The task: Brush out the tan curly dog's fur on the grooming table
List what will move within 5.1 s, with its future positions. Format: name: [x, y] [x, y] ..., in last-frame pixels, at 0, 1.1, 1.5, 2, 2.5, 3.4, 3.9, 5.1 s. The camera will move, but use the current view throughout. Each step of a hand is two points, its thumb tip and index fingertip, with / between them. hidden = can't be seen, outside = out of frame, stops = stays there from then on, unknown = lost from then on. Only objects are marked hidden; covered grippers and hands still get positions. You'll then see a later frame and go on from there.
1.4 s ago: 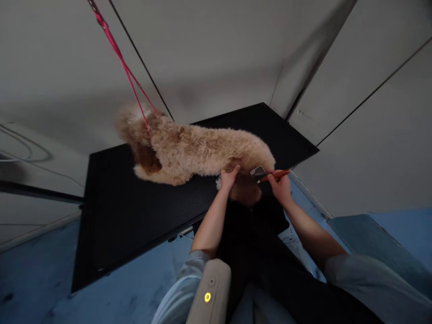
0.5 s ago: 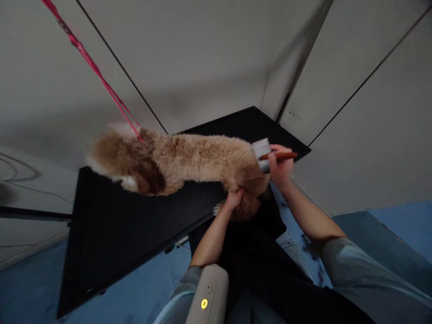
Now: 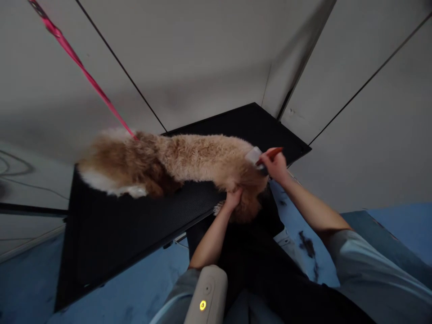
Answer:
slicker brush with orange-brown handle: [262, 158] [242, 191] [239, 190] [240, 195] [240, 196] [240, 193] [236, 192] [235, 192]
right hand: [260, 159]/[265, 159] [234, 178]/[236, 181] [231, 179]/[233, 181] [234, 182]/[235, 185] [234, 184]/[235, 185] [234, 179]/[237, 180] [232, 179]/[235, 181] [231, 179]/[233, 181]

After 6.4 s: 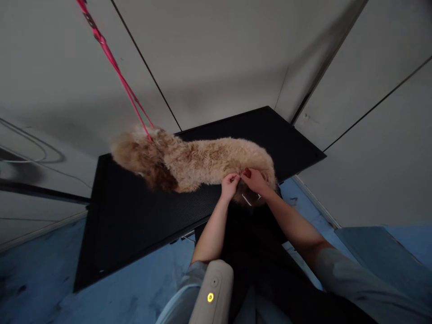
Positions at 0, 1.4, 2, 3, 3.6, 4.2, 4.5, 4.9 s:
left hand: [241, 175]/[239, 177] [237, 170]/[235, 179] [241, 174]/[241, 174] [234, 174]/[235, 177] [231, 172]/[234, 177] [239, 176]/[238, 176] [238, 174]/[238, 177] [233, 173]/[235, 177]

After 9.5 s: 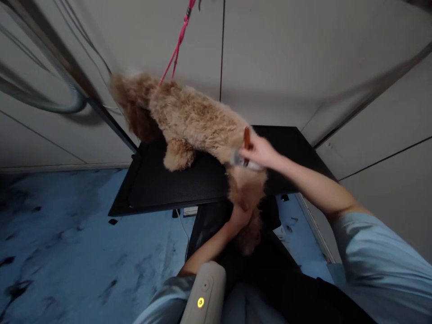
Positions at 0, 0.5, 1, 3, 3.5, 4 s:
slicker brush with orange-brown handle: [245, 152] [239, 175] [254, 76] [249, 186] [282, 167] [263, 173]
tan curly dog: [203, 126] [204, 127] [208, 120] hidden [198, 157] [196, 155]
left hand: [254, 204]/[247, 190] [253, 202]/[246, 189] [243, 194]/[235, 178] unknown
right hand: [242, 153]/[245, 153] [244, 161]/[247, 161] [235, 109]/[237, 108] [255, 175]/[256, 176] [272, 170]/[273, 172] [264, 174]/[263, 177]

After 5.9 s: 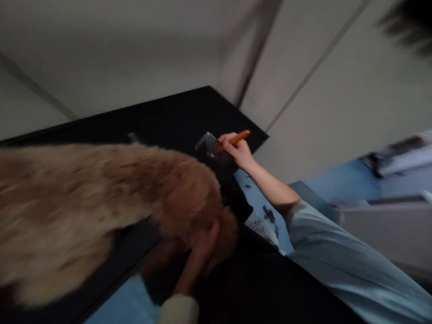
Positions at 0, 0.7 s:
slicker brush with orange-brown handle: [217, 145] [165, 223]
tan curly dog: [101, 198] [32, 211]
left hand: [214, 218]/[214, 217] [216, 213]/[213, 200]
right hand: [207, 150]/[213, 153] [156, 213]/[164, 208]

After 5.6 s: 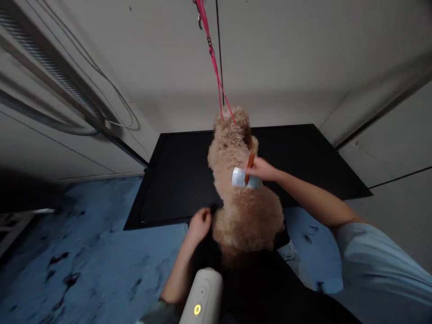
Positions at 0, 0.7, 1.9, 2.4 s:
slicker brush with orange-brown handle: [247, 175] [256, 134] [235, 115] [236, 113]
tan curly dog: [240, 187] [233, 166] [230, 168] [229, 164]
left hand: [212, 204]/[213, 205] [228, 175]/[222, 188] [225, 170]/[219, 186] [238, 168]/[240, 157]
right hand: [248, 155]/[253, 155] [249, 134]/[252, 139] [232, 115]/[233, 118] [232, 113]/[234, 116]

